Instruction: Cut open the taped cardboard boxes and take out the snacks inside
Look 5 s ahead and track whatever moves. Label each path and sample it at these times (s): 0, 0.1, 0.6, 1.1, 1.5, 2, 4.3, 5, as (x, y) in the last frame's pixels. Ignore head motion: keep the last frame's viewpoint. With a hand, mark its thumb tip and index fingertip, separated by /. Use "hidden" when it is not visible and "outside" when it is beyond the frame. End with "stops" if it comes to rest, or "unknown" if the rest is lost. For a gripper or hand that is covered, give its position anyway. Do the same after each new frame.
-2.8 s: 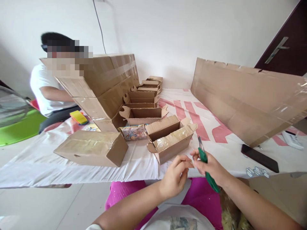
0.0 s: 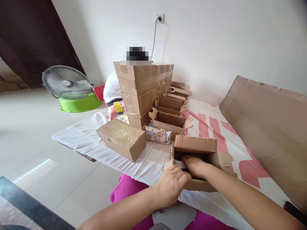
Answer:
brown cardboard box with tabbed flaps: (198, 164) (197, 163) (167, 154) (170, 142) (175, 143) (173, 144) (167, 122) (167, 120)
green and white snack carton: (181, 164) (180, 164) (217, 163) (197, 175) (196, 177) stops
left hand: (185, 185)/(191, 181) (186, 185)/(191, 181) (155, 165)/(161, 167) (154, 151)/(162, 149) (162, 150)/(166, 144) (161, 159)/(150, 147) (166, 140)/(158, 126) (177, 152)/(176, 144)

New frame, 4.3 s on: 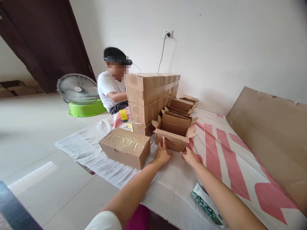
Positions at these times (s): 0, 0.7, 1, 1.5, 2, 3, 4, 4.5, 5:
green and white snack carton: (207, 204) (207, 204) (207, 203) (213, 147) (192, 163) (162, 146) (165, 146) stops
brown cardboard box with clear tape: (125, 148) (125, 148) (125, 148) (125, 148) (125, 148) (125, 148) (125, 148) (139, 159) (214, 213)
left hand: (171, 153)/(163, 138) (184, 169)/(182, 159) (193, 203)/(199, 185) (207, 149)/(206, 137) (185, 168)/(186, 154) (168, 153)/(167, 150) (158, 161)/(157, 154) (120, 145)/(125, 147) (181, 191)/(181, 175)
right hand: (181, 152)/(180, 149) (229, 194)/(224, 191) (215, 227)/(217, 205) (219, 153)/(220, 145) (197, 171)/(199, 158) (176, 170)/(174, 167) (177, 168)/(174, 168) (180, 163)/(176, 164) unknown

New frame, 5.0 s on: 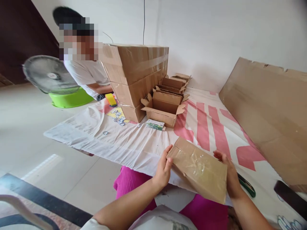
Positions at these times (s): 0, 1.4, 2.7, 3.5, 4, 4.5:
brown cardboard box with clear tape: (198, 169) (199, 160) (200, 160) stops
left hand: (171, 158)/(171, 146) (185, 168)/(185, 163) (184, 168)/(185, 163) (184, 167)/(184, 162) (183, 165)/(182, 158) (184, 166)/(185, 160)

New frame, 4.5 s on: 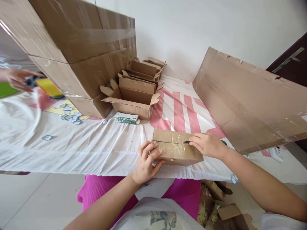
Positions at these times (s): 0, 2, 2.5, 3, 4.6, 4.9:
green utility knife: (223, 145) (223, 145) (223, 145) hidden hidden (212, 150)
brown cardboard box with clear tape: (176, 147) (177, 148) (177, 148) (177, 149) (186, 155) (170, 142)
left hand: (161, 158)/(161, 153) (156, 156)/(152, 147) (157, 155)/(154, 146) (160, 155)/(156, 142) (160, 156)/(161, 161) (156, 150)/(156, 150)
right hand: (192, 141)/(192, 142) (202, 150)/(200, 151) (203, 151)/(201, 147) (198, 156)/(203, 155) (200, 160)/(197, 152) (213, 154)/(209, 147)

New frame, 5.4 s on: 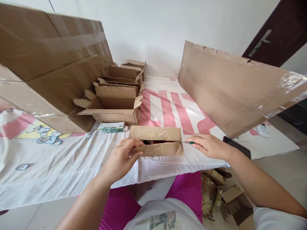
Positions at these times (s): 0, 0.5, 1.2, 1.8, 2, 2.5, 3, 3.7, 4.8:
green utility knife: (191, 142) (192, 139) (200, 137) (178, 131) (177, 130) (177, 130) (184, 133) (200, 152) (200, 152)
brown cardboard box with clear tape: (156, 141) (156, 142) (155, 144) (157, 144) (157, 144) (155, 142) (157, 147) (157, 145) (164, 149)
red snack bag: hidden hidden hidden hidden hidden hidden (156, 143) (157, 143) (165, 149)
left hand: (141, 150)/(139, 150) (141, 151)/(136, 153) (141, 151)/(140, 145) (152, 145)/(141, 145) (172, 144)/(160, 141) (179, 148)/(178, 148) (148, 157)/(148, 155) (140, 159)/(131, 144) (142, 164)/(136, 154)
right hand: (193, 144)/(185, 141) (193, 140)/(186, 139) (202, 138)/(195, 137) (174, 134)/(168, 128) (173, 136)/(167, 129) (172, 136)/(166, 127) (181, 135)/(177, 128) (173, 134)/(171, 125) (177, 142)/(175, 130)

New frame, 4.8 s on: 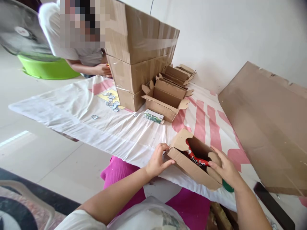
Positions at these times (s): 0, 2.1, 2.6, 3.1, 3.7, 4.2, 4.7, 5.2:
brown cardboard box with clear tape: (196, 160) hidden (197, 163) (201, 166) (205, 166) (200, 160) stops
red snack bag: (197, 160) hidden (196, 162) (200, 168) (204, 167) (195, 159) (194, 158) (188, 151)
right hand: (210, 159)/(210, 147) (231, 185)/(228, 169) (228, 187)/(227, 171) (216, 197)/(227, 173) (213, 188)/(227, 172) (216, 183)/(217, 180) (228, 170)/(224, 163) (192, 164)/(192, 163)

